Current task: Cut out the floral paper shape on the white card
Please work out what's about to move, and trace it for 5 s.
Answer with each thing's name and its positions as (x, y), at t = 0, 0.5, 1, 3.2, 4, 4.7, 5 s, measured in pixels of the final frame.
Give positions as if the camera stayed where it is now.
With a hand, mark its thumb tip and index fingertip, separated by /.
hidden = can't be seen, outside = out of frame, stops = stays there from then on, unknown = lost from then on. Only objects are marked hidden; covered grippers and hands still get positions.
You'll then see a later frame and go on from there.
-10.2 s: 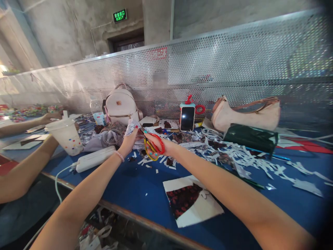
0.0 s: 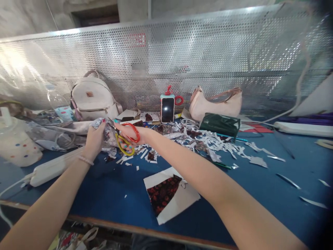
red and yellow scissors: (124, 137) (113, 142) (114, 141) (107, 141) (106, 142) (105, 143) (104, 144)
large lilac floral fabric: (75, 135) (66, 136) (62, 136) (53, 140) stops
left hand: (108, 122)/(107, 123) (94, 132)/(91, 135) (93, 134)/(89, 133) (79, 136)/(78, 136) (88, 133)/(86, 135) (86, 136)/(86, 133) (88, 136)/(86, 135)
right hand: (113, 120)/(123, 138) (96, 128)/(110, 145) (93, 138)/(110, 142) (93, 132)/(107, 145) (87, 129)/(104, 143) (88, 132)/(103, 146) (86, 130)/(102, 147)

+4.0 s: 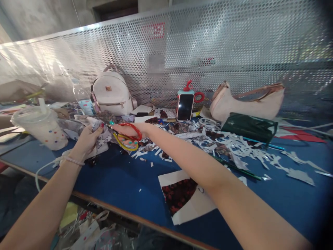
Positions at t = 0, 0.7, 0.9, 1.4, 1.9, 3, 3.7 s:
right hand: (108, 122)/(122, 137) (108, 125)/(121, 139) (107, 122)/(120, 140) (104, 123)/(118, 140) (101, 125)/(116, 140) unknown

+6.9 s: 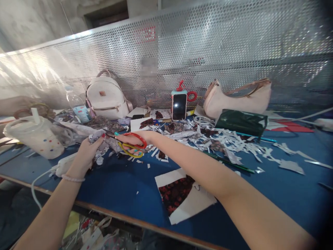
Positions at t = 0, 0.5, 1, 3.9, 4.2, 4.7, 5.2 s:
red and yellow scissors: (127, 144) (125, 145) (123, 144) (115, 144) (112, 145) (109, 146) (124, 136)
large lilac floral fabric: (78, 133) (78, 134) (76, 134) (69, 130) (68, 130) (67, 131) (89, 139)
left hand: (108, 137)/(106, 134) (109, 141)/(106, 139) (106, 142)/(101, 143) (96, 140)/(95, 141) (93, 141)/(94, 139) (92, 141)/(94, 138) (89, 136)/(95, 141)
right hand: (111, 138)/(128, 148) (107, 136)/(125, 149) (105, 136)/(123, 146) (97, 139)/(115, 149) (94, 137)/(112, 148) (90, 141)/(105, 153) (108, 124)/(124, 140)

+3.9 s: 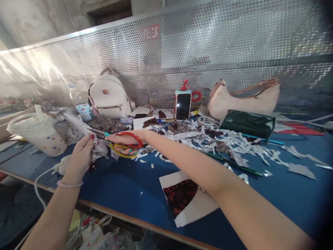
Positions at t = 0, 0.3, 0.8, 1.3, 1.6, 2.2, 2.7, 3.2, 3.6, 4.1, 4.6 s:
red and yellow scissors: (120, 143) (117, 144) (114, 145) (129, 135) (166, 136) (211, 147) (233, 160) stops
large lilac floral fabric: (74, 128) (72, 128) (72, 128) (96, 138) stops
small lilac floral fabric piece: hidden hidden hidden (106, 144) (119, 142) (198, 147) (211, 147) (202, 147) (210, 152) (227, 181) (230, 216)
left hand: (99, 139)/(99, 139) (97, 139)/(98, 137) (96, 139)/(98, 136) (93, 134)/(99, 139) (115, 127)/(119, 136) (194, 131)/(202, 135) (195, 137)/(190, 147) (186, 133)/(186, 140) (206, 160)/(205, 141) (212, 178)/(213, 161) (208, 194)/(217, 182)
right hand: (102, 138)/(119, 148) (98, 135)/(117, 147) (94, 139)/(109, 151) (113, 122)/(129, 139) (151, 136)/(164, 142) (210, 143)/(214, 147) (218, 137)/(216, 137) (212, 139)/(212, 138) (218, 139)/(212, 137) (229, 188)/(212, 160) (238, 214)/(248, 225)

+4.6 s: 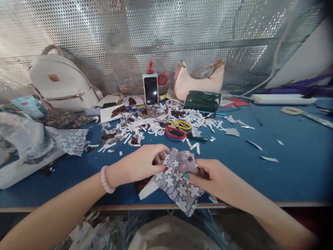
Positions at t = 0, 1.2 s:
left hand: (164, 167)/(172, 156) (161, 164)/(167, 161)
right hand: (186, 176)/(193, 181) (194, 174)/(193, 180)

